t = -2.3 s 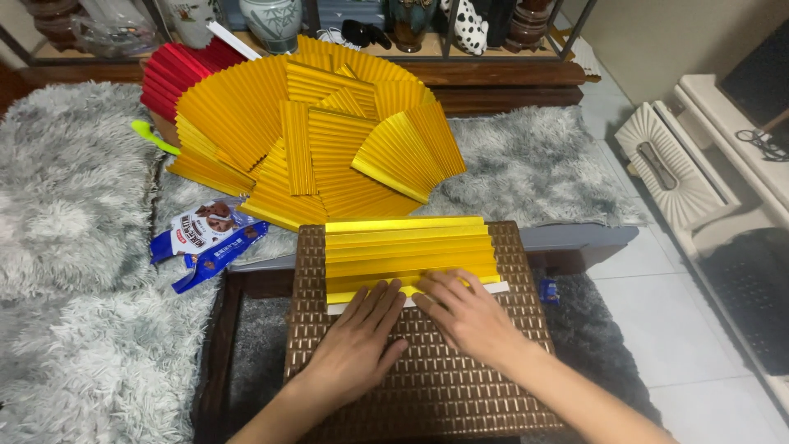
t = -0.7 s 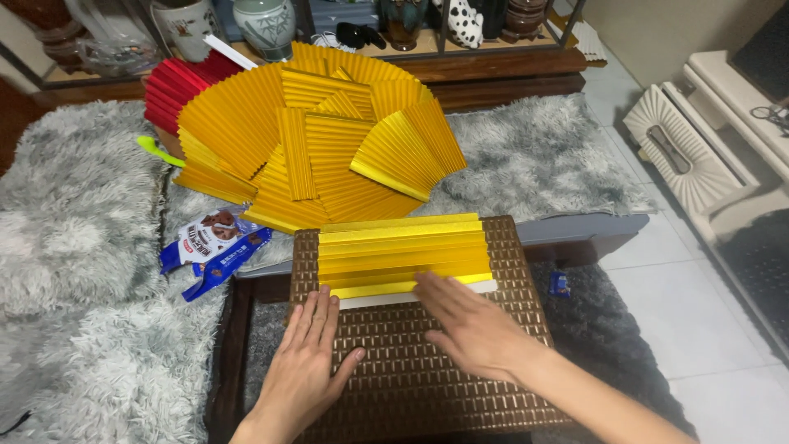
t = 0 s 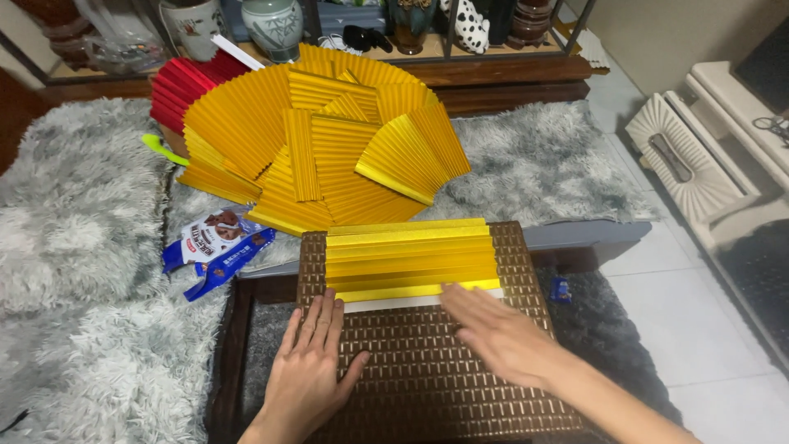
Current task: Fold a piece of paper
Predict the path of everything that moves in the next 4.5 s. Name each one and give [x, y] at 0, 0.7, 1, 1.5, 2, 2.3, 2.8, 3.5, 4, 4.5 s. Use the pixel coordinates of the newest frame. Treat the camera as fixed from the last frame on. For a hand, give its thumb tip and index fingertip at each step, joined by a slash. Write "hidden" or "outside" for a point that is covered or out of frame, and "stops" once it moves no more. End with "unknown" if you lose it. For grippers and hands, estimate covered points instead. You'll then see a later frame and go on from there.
pleated gold paper sheet with white back: [411, 261] [413, 260] [412, 261] [414, 255] [414, 235] [418, 228] [427, 200] [423, 250] [426, 269] [423, 266]
left hand: [368, 355]/[339, 299] [494, 367]/[474, 296] [437, 363]/[420, 301] [368, 334]/[350, 298] [405, 262]/[404, 259] [411, 247]/[413, 240] [434, 258]/[442, 236] [370, 326]/[401, 292] [361, 347]/[394, 317] [404, 365]/[393, 311]
right hand: [456, 332]/[441, 297] [487, 328]/[471, 290] [488, 327]/[469, 291] [474, 315]/[465, 284] [481, 254]/[465, 247] [471, 246]/[468, 243] [449, 206]/[447, 202] [434, 312]/[415, 301] [460, 339]/[426, 322] [409, 377]/[394, 327]

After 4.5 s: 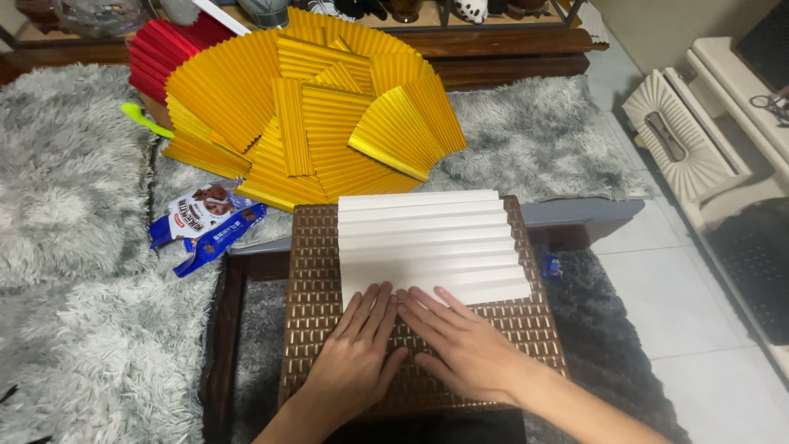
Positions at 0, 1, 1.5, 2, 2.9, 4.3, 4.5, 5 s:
pleated gold paper sheet with white back: [429, 249] [432, 249] [417, 252] [412, 248] [411, 248] [413, 237] stops
left hand: [408, 350]/[397, 296] [497, 369]/[489, 301] [383, 328]/[387, 302] [360, 309]/[379, 295] [358, 295]/[358, 294] [383, 310]/[376, 268] [385, 313]/[375, 272] [480, 342]/[464, 277]
right hand: [413, 362]/[399, 312] [502, 335]/[487, 297] [474, 324]/[467, 304] [476, 305]/[450, 293] [474, 291]/[466, 290] [439, 313]/[428, 272] [489, 310]/[479, 270] [485, 316]/[473, 275]

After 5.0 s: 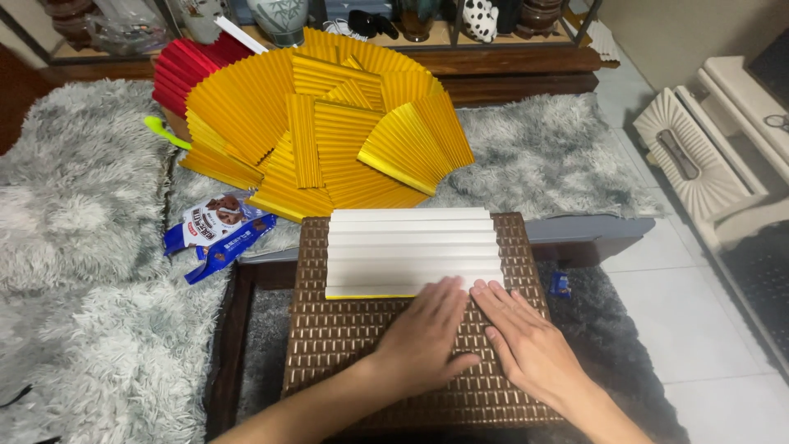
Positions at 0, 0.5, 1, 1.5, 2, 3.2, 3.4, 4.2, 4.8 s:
pleated gold paper sheet with white back: [413, 253] [413, 255] [408, 252] [407, 254] [414, 244] [414, 204] [438, 178] [411, 266] [418, 266]
left hand: [482, 356]/[467, 291] [383, 327]/[375, 286] [371, 330]/[361, 287] [370, 323]/[361, 288] [414, 292]/[405, 279] [410, 284]/[421, 261] [439, 299]/[446, 270] [409, 350]/[390, 283] [419, 353]/[394, 279]
right hand: [487, 331]/[476, 289] [496, 331]/[477, 292] [407, 345]/[403, 291] [460, 321]/[447, 285] [449, 292]/[445, 274] [440, 231]/[433, 225] [451, 191]/[448, 170] [405, 352]/[393, 302] [454, 350]/[447, 288]

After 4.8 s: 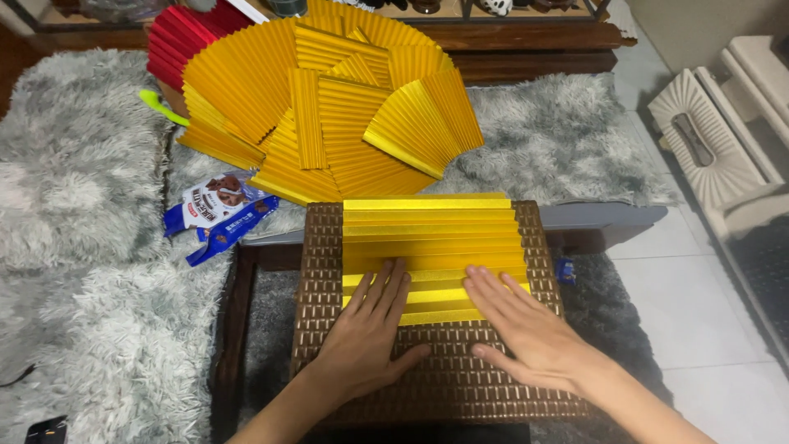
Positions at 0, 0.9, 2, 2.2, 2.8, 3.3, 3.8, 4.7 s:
left hand: [433, 350]/[409, 274] [423, 362]/[406, 290] [410, 318]/[405, 285] [393, 302]/[404, 296] [393, 310]/[404, 304] [416, 314]/[430, 309] [442, 314]/[429, 315] [465, 304]/[451, 297]
right hand: [471, 347]/[463, 283] [476, 339]/[475, 280] [465, 318]/[462, 295] [470, 316]/[453, 300] [459, 318]/[452, 305] [453, 324]/[447, 310] [483, 312]/[491, 321] [498, 319]/[477, 295]

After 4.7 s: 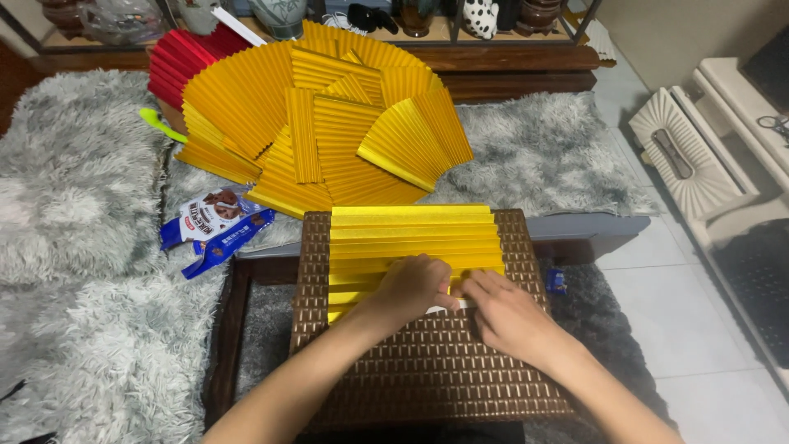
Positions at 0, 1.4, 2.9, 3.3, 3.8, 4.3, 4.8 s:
pleated gold paper sheet with white back: [415, 258] [418, 263] [404, 251] [397, 250] [370, 255] [392, 255] [435, 253]
left hand: [453, 306]/[439, 300] [357, 317]/[344, 313] [391, 291]/[393, 283] [396, 285]/[398, 277] [385, 285]/[391, 278] [402, 292]/[407, 282] [402, 297]/[408, 287]
right hand: [484, 320]/[464, 298] [416, 308]/[418, 309] [436, 285]/[433, 283] [454, 280]/[450, 276] [467, 277]/[461, 272] [449, 288]/[441, 283] [441, 296]/[432, 288]

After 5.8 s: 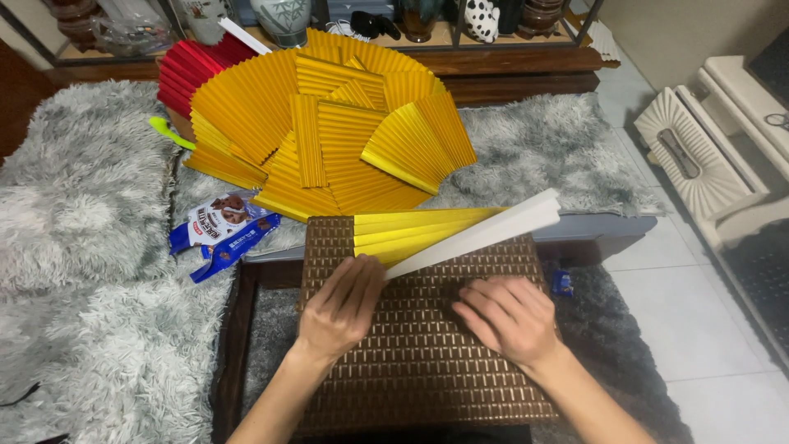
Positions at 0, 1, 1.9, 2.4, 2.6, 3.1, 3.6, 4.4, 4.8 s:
pleated gold paper sheet with white back: [444, 237] [428, 191] [414, 266] [414, 264] [412, 261] [415, 266] [412, 257] stops
left hand: [377, 278]/[380, 271] [422, 315]/[427, 289] [421, 362]/[417, 298] [464, 381]/[455, 301] [507, 387]/[508, 303] [385, 353]/[385, 301] [371, 307]/[383, 298] [393, 303]/[394, 294] [404, 319]/[395, 309]
right hand: [461, 307]/[462, 298] [445, 291]/[423, 282] [455, 361]/[444, 311] [489, 344]/[479, 301] [493, 342]/[482, 312] [482, 346]/[478, 303] [441, 315]/[430, 301] [433, 296]/[433, 295] [435, 315]/[439, 318]

